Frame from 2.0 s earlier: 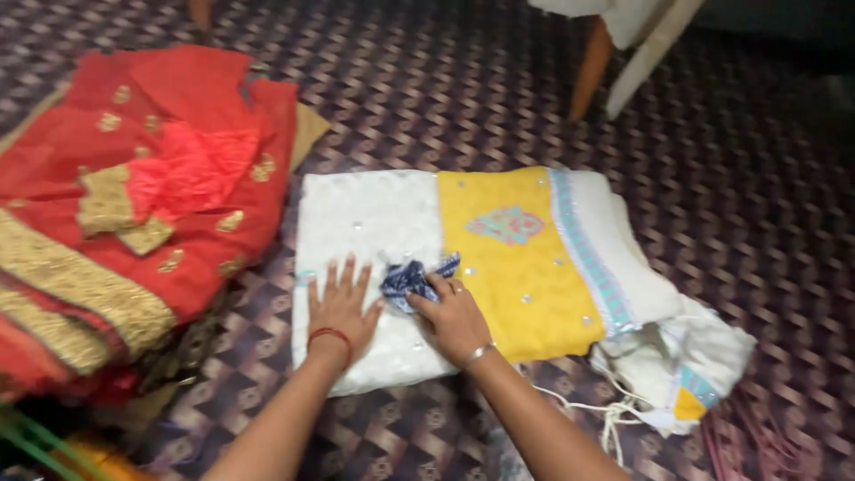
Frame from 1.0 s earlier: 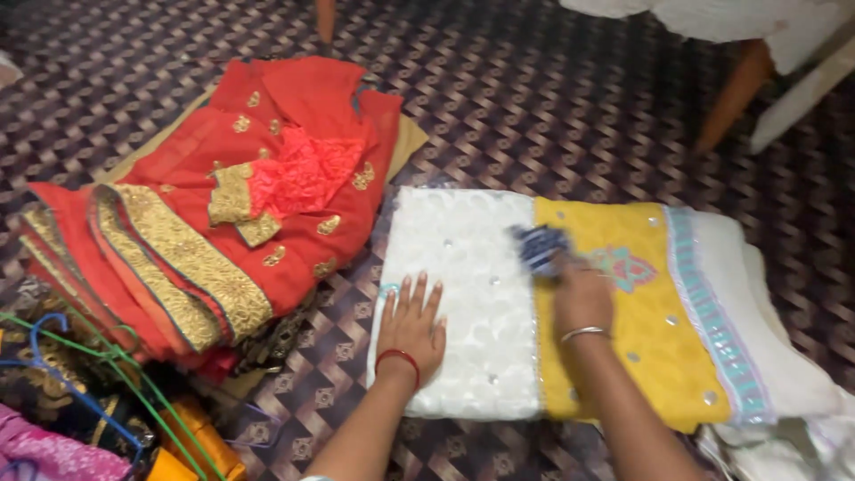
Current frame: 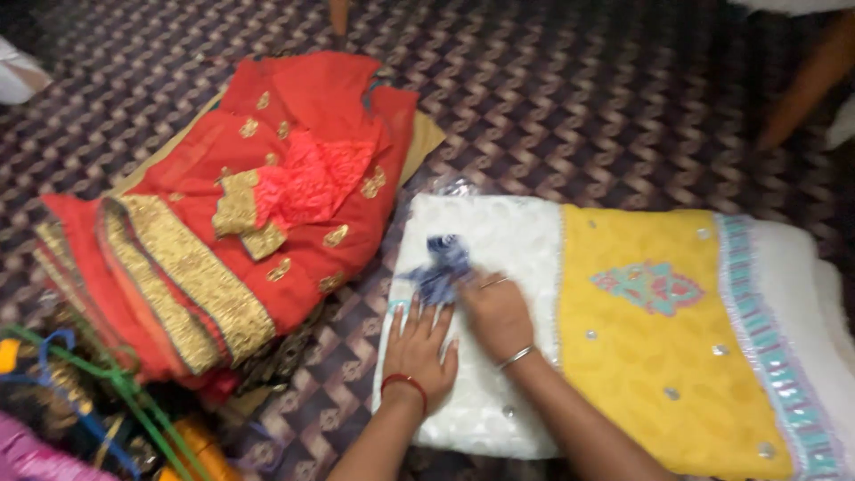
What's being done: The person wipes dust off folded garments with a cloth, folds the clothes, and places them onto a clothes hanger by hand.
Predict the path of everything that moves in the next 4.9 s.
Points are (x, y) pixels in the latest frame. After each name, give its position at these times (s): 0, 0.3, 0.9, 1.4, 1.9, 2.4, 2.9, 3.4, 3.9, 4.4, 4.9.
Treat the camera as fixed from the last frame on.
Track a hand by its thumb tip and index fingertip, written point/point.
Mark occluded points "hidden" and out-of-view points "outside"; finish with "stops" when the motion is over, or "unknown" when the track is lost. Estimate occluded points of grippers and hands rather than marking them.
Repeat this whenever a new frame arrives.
blue patterned dust cloth: (442, 270) (748, 229) (682, 314) (443, 366) (636, 335) (629, 316) (463, 338) (446, 303) (719, 247) (448, 275) (566, 268)
left hand: (453, 344)/(449, 303) (455, 341)/(452, 296) (449, 342)/(444, 298) (460, 364)/(453, 295) (447, 343)/(442, 299) (448, 348)/(442, 304) (444, 351)/(436, 335) (460, 355)/(445, 308) (459, 341)/(446, 297) (455, 349)/(441, 313) (457, 350)/(444, 305)
right hand: (473, 297)/(466, 282) (737, 259)/(742, 239) (719, 347)/(710, 335) (469, 419)/(448, 376) (642, 385)/(641, 338) (654, 369)/(647, 333) (477, 385)/(468, 353) (487, 336)/(470, 306) (688, 246)/(767, 247) (487, 305)/(471, 276) (554, 308)/(546, 298)

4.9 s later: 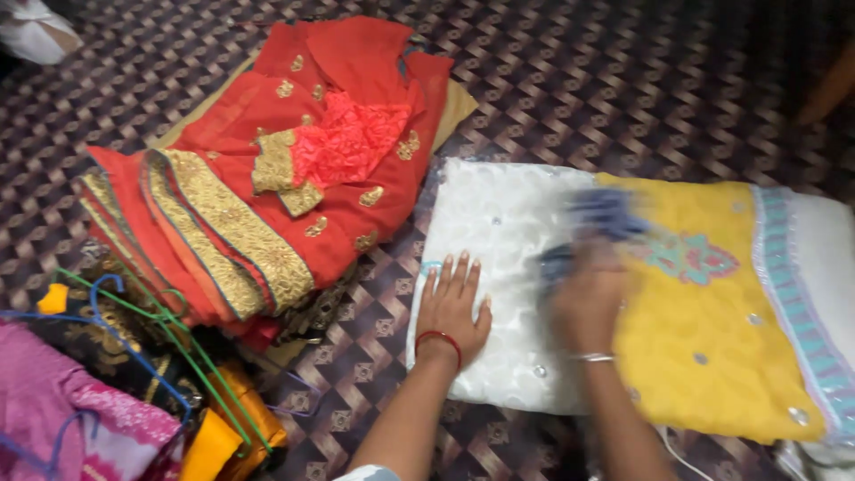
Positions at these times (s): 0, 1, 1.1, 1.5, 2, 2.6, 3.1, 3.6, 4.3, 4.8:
blue patterned dust cloth: (597, 224) (494, 278) (576, 288) (664, 296) (706, 276) (639, 232) (506, 226) (643, 256) outside outside
left hand: (486, 301)/(474, 259) (479, 303)/(470, 259) (476, 297)/(465, 255) (477, 298)/(465, 257) (479, 299)/(467, 258) (479, 303)/(468, 261) (474, 303)/(463, 260) (477, 306)/(467, 264) (613, 378)/(601, 316) (625, 400)/(648, 339)
right hand: (584, 263)/(575, 254) (515, 335)/(508, 319) (607, 329)/(603, 309) (633, 323)/(682, 283) (716, 303)/(718, 271) (651, 244)/(683, 197) (542, 245)/(533, 217) (653, 297)/(652, 284) outside outside

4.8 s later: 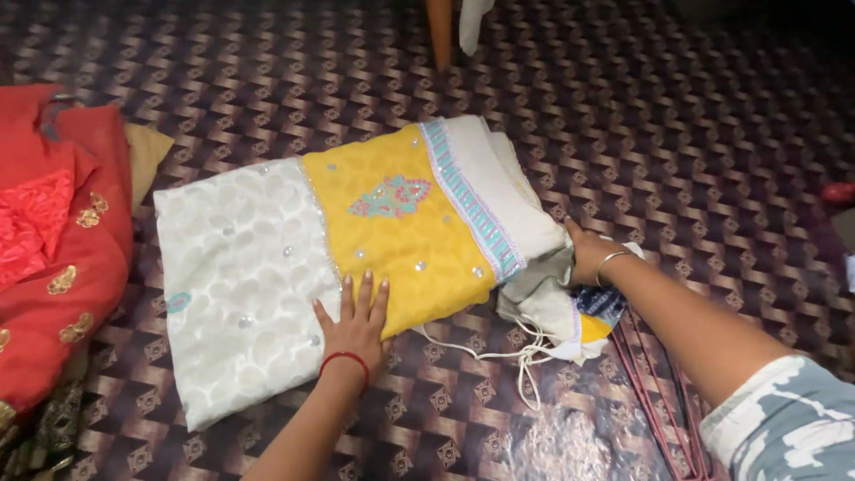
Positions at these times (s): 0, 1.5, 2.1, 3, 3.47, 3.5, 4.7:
blue patterned dust cloth: (601, 301) (469, 249) (475, 249) (463, 262) (438, 307) (435, 307) (296, 206)
white blouse with turquoise trim and tie strings: (561, 297) (346, 266) (338, 278) (342, 280) (327, 280) (325, 279) (191, 310)
left hand: (392, 338)/(383, 281) (323, 264)/(335, 261) (303, 270)/(310, 262) (316, 299)/(303, 289) (315, 269)/(274, 253) (315, 269)/(274, 248) (143, 180)/(272, 13)
right hand: (568, 284)/(572, 223) (445, 226)/(423, 170) (440, 234)/(425, 202) (417, 235)/(430, 214) (381, 294)/(369, 267) (378, 297)/(366, 269) (233, 176)/(146, 30)

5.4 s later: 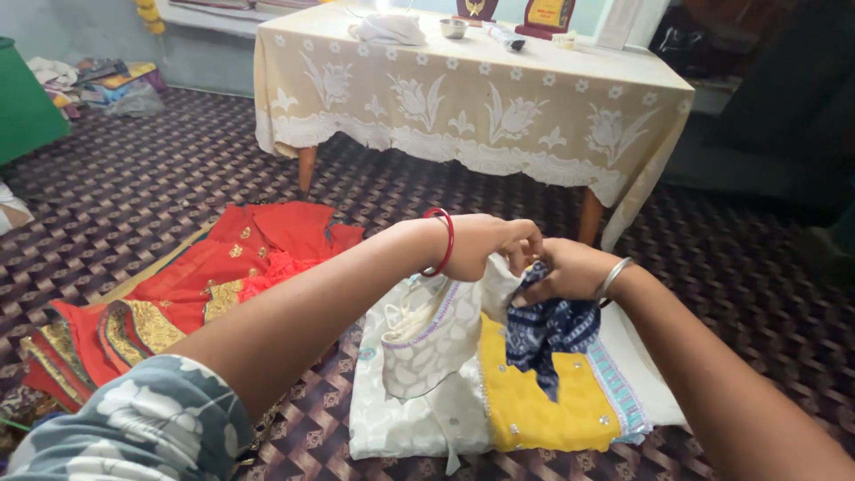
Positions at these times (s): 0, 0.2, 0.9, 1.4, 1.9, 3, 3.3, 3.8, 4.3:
blue patterned dust cloth: (549, 330) (553, 325) (546, 353) (501, 319) (507, 343) (547, 376) (542, 365) (562, 358) (471, 328)
white blouse with turquoise trim and tie strings: (441, 327) (444, 327) (541, 283) (456, 355) (449, 360) (452, 345) (449, 343) (447, 342) (439, 345)
left hand: (477, 260)/(534, 248) (478, 256)/(532, 241) (490, 268)/(502, 271) (398, 354)/(401, 334) (412, 353)/(388, 325) (427, 396)/(423, 374) (426, 391)/(426, 388) (419, 356)/(424, 344) (419, 383)/(422, 339)
right hand: (522, 302)/(518, 269) (528, 300)/(524, 267) (521, 322)/(528, 293) (509, 309)/(523, 298) (525, 361)/(532, 344) (526, 373)/(540, 371) (529, 363)/(541, 361) (562, 347)/(582, 342) (474, 362)/(466, 346)

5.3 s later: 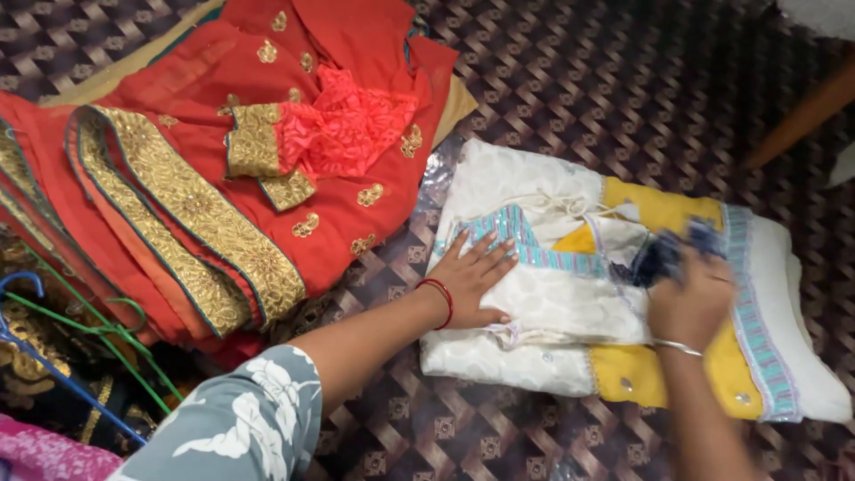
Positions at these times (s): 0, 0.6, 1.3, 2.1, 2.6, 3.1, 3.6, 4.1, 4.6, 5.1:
blue patterned dust cloth: (672, 255) (687, 269) (675, 292) (542, 249) (688, 297) (629, 294) (552, 275) (686, 291) (744, 357) (796, 407)
left hand: (505, 323)/(511, 259) (503, 332)/(510, 268) (506, 324)/(510, 263) (491, 322)/(495, 286) (490, 319)/(496, 284) (489, 317)/(494, 283) (487, 318)/(493, 283) (484, 313)/(492, 281) (477, 315)/(497, 281) (461, 272)/(439, 244)
right hand: (666, 290)/(671, 263) (661, 302)/(666, 273) (653, 325)/(654, 298) (538, 310)/(526, 283) (666, 329)/(672, 301) (640, 351)/(631, 325) (555, 332)/(546, 310) (710, 337)/(690, 317) (793, 383)/(761, 376) (688, 314)/(681, 302)

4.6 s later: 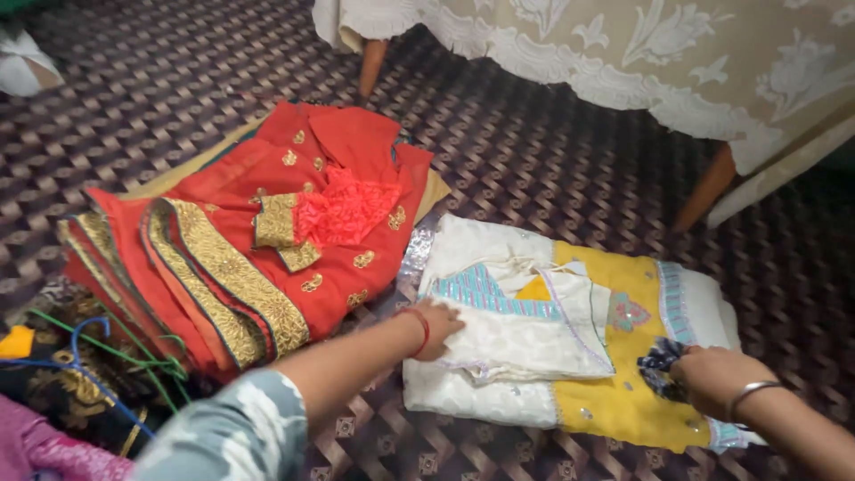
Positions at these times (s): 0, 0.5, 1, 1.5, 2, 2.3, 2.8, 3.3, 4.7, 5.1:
blue patterned dust cloth: (663, 367) (712, 408) (712, 408) (712, 408) (712, 408) (712, 408) (712, 408) (712, 408) (691, 443) outside
white blouse with turquoise trim and tie strings: (517, 321) (509, 319) (517, 320) (515, 322) (505, 318) (478, 311) (493, 310) (542, 314) (612, 331) (612, 331)
left hand: (445, 353)/(462, 324) (433, 319)/(414, 298) (456, 308)/(427, 285) (445, 318)/(423, 294) (430, 301)/(422, 273) (398, 285)/(387, 271) (427, 267)/(416, 252) (518, 240)/(509, 232) (535, 341)/(539, 307) (589, 397)/(593, 357)
right hand: (700, 384)/(682, 384) (621, 339)/(617, 331) (582, 335)/(589, 334) (578, 350)/(586, 341) (576, 349)/(584, 338) (600, 366)/(605, 346) (559, 339)/(580, 331) (564, 331)/(564, 333) (662, 422)/(669, 371) (655, 471)/(634, 436)

